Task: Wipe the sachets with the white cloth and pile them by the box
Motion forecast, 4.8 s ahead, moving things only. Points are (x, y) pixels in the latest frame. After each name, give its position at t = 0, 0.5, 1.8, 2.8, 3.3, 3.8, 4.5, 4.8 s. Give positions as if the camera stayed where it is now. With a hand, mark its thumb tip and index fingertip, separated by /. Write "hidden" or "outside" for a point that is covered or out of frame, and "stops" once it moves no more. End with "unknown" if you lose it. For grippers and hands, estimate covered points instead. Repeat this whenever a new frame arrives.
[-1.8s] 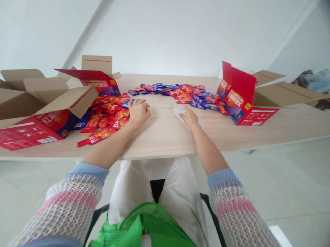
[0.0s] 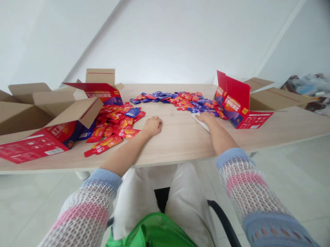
white cloth: (200, 121) hidden (168, 127) (177, 130) (181, 129) (177, 126) (175, 132) (178, 130)
blue sachet: hidden hidden (162, 129) (169, 128) (170, 126) (166, 129) stops
left hand: (160, 125)/(162, 124) (162, 125)/(161, 121) (163, 134)/(166, 124) (165, 133)/(160, 118) (164, 134)/(164, 121) (161, 136)/(164, 124) stops

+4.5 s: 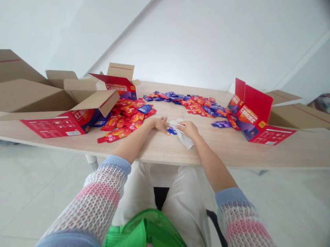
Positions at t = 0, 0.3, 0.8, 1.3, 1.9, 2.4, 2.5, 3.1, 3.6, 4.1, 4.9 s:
white cloth: (183, 134) (186, 132) (202, 127) (196, 113) (184, 123) (192, 118) (181, 119) (186, 123) hidden hidden (208, 132)
blue sachet: (172, 130) (174, 129) (179, 129) (179, 129) (175, 130) (179, 129) (177, 129) (179, 129) (177, 130) (178, 129) (184, 125)
left hand: (168, 136)/(171, 126) (169, 137)/(173, 124) (168, 137)/(174, 124) (167, 137)/(173, 123) (167, 137)/(173, 124) (168, 137)/(173, 123) (168, 136)/(173, 124) (169, 137)/(174, 124) (175, 132)/(171, 118) (174, 132)/(166, 116) (173, 132)/(165, 117)
right hand: (176, 126)/(177, 124) (186, 124)/(188, 123) (207, 117)/(209, 116) (194, 118)/(195, 114) (179, 126)/(180, 125) (190, 118)/(189, 117) (183, 123)/(181, 121) (182, 126)/(183, 125) unknown

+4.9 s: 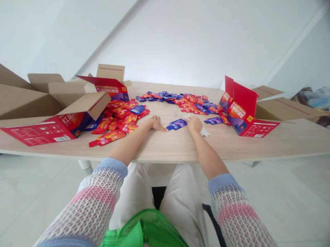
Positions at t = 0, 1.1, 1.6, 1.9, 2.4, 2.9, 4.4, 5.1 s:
white cloth: (201, 129) (187, 122) (199, 128) (196, 129) (198, 129) (195, 129) (180, 121) (179, 125)
blue sachet: (177, 124) (170, 125) (171, 123) (169, 125) (170, 124) (171, 123) (164, 128) (163, 129)
left hand: (167, 132)/(159, 117) (165, 134)/(165, 120) (165, 133)/(165, 121) (163, 133)/(162, 121) (165, 133)/(163, 121) (167, 131)/(164, 120) (161, 134)/(161, 124) (160, 134)/(162, 124)
right hand: (186, 119)/(188, 119) (179, 123)/(182, 123) (183, 120)/(184, 121) (181, 119)/(181, 119) (180, 122)/(181, 122) (180, 122)/(181, 123) (169, 127)/(167, 124) (169, 129)/(167, 127)

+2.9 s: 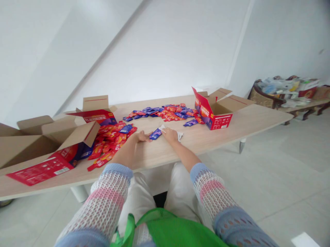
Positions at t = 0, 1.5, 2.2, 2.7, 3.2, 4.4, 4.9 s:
white cloth: (175, 134) (163, 130) (163, 133) (164, 132) (161, 132) (161, 132) (168, 126)
blue sachet: (156, 134) (151, 139) (151, 140) (153, 140) (151, 142) (153, 140) (156, 136)
right hand: (162, 131)/(164, 131) (155, 137)/(153, 136) (154, 139)/(153, 138) (154, 138)/(154, 137) (154, 140)/(155, 137) (154, 137)/(156, 135) (164, 125)/(164, 127)

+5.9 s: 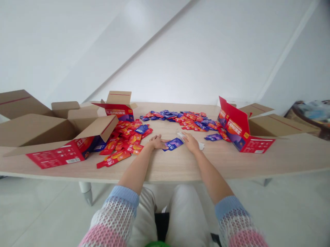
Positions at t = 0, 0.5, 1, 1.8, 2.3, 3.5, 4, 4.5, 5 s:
white cloth: (189, 140) (181, 141) (191, 138) (188, 141) (178, 144) (196, 143) (187, 141) (173, 144) (180, 136)
blue sachet: (174, 144) (169, 147) (174, 144) (171, 145) (167, 150) (171, 141) (171, 146) (172, 151) (170, 147)
right hand: (183, 137)/(182, 133) (172, 145)/(171, 141) (184, 136)/(185, 133) (176, 141)/(177, 137) (171, 147)/(169, 142) (180, 140)/(182, 138) (183, 138)/(183, 136) (171, 151)/(168, 147) (181, 135)/(178, 132)

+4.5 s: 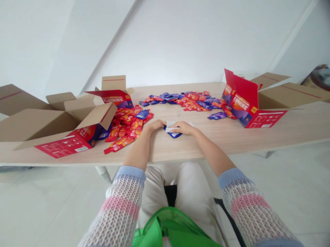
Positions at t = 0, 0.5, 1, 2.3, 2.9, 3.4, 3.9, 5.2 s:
white cloth: (174, 126) (182, 118) (179, 126) (182, 125) (203, 125) (181, 118) (182, 121) (190, 121)
blue sachet: (174, 133) (172, 130) (173, 133) (170, 135) (179, 124) (179, 125) hidden (177, 124)
left hand: (165, 128)/(172, 127) (169, 122)/(169, 120) (168, 122)/(164, 118) (166, 121)/(164, 118) (173, 129)/(172, 122) (173, 125)/(172, 124) (177, 127)/(171, 120) (170, 128)/(174, 131)
right hand: (172, 133)/(169, 130) (182, 116)/(179, 113) (172, 130)/(171, 126) (174, 129)/(174, 126) (185, 120)/(187, 119) (180, 118)/(181, 114) (176, 124)/(179, 123) (181, 122)/(181, 118)

